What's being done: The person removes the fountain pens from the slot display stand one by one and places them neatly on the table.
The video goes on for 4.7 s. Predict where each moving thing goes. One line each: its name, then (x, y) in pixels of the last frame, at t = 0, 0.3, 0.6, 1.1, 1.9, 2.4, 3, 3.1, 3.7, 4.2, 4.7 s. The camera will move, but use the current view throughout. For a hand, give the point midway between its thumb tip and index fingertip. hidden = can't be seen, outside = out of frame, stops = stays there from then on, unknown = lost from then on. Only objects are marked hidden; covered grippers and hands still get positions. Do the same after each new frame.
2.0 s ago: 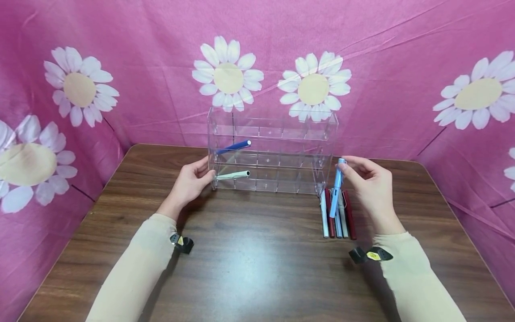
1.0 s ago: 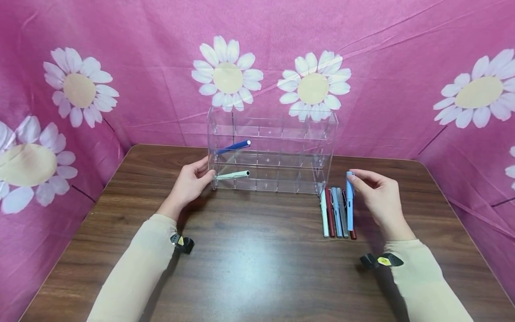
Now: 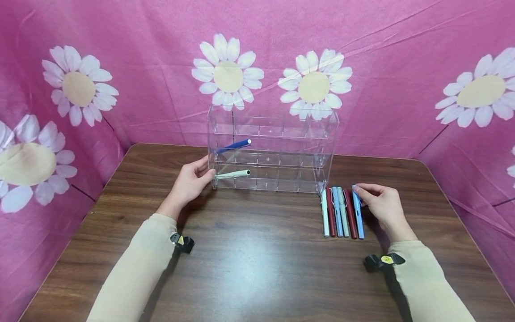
right hand: (363, 187) (361, 188) (361, 188) (362, 192) (363, 193) (369, 186) (360, 180) (358, 180) (339, 173) (321, 171) (303, 172)

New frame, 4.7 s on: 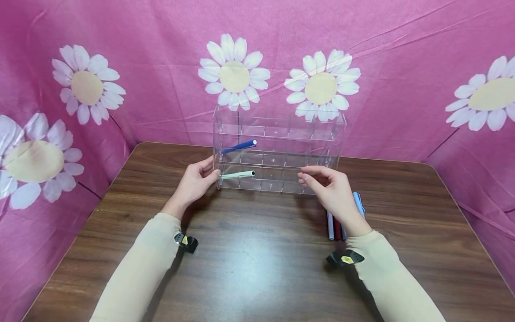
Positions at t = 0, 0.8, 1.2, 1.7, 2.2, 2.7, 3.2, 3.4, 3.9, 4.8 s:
pale green fountain pen: (238, 175) (238, 175) (238, 175) (238, 175) (238, 175) (238, 175) (239, 175) (240, 174) (245, 169) (266, 169)
right hand: (309, 174) (286, 175) (278, 175) (267, 174) (260, 174) (255, 174) (255, 172) (256, 171) (262, 163) (285, 154)

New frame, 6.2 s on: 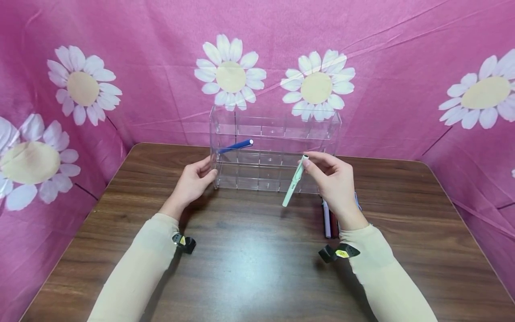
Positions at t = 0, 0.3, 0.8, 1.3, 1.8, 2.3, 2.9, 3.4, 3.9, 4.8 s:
pale green fountain pen: (295, 181) (306, 183) (324, 186) (337, 191) (350, 200) (363, 207) (374, 210) (375, 214) (373, 217) (368, 212)
right hand: (309, 158) (321, 160) (337, 161) (348, 164) (358, 170) (367, 175) (374, 178) (374, 184) (372, 190) (371, 198)

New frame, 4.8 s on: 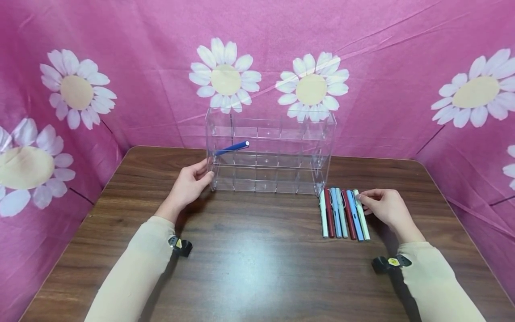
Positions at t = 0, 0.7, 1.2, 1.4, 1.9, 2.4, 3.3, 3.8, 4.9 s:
right hand: (366, 197) (372, 194) (366, 189) (361, 186) (342, 176) (322, 166) (296, 158) (285, 155) (262, 145)

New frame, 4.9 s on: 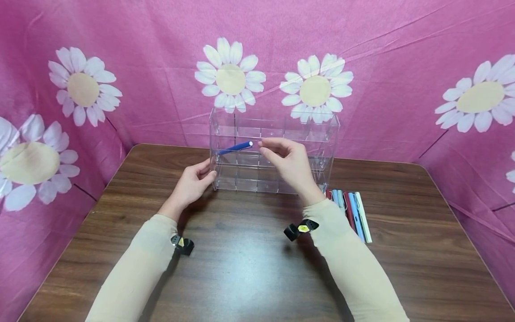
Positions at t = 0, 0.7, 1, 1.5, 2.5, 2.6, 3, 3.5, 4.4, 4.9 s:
dark blue fountain pen: (236, 148) (235, 148) (236, 148) (239, 147) (260, 137) (264, 138) (277, 148) (291, 158) (314, 175) (327, 184)
right hand: (265, 145) (252, 144) (251, 144) (256, 142) (281, 126) (284, 125) (292, 125) (304, 131) (326, 149) (337, 158)

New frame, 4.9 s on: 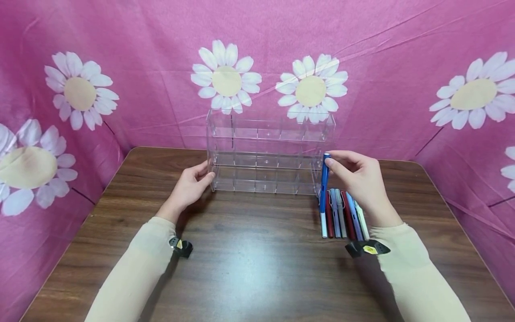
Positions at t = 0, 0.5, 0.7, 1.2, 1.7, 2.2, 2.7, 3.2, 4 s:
dark blue fountain pen: (324, 183) (335, 192) (340, 195) (353, 204) (365, 211) (370, 214) (368, 217) stops
right hand: (333, 157) (344, 164) (348, 168) (362, 176) (372, 182) (374, 187) (372, 191) (372, 192) (374, 199)

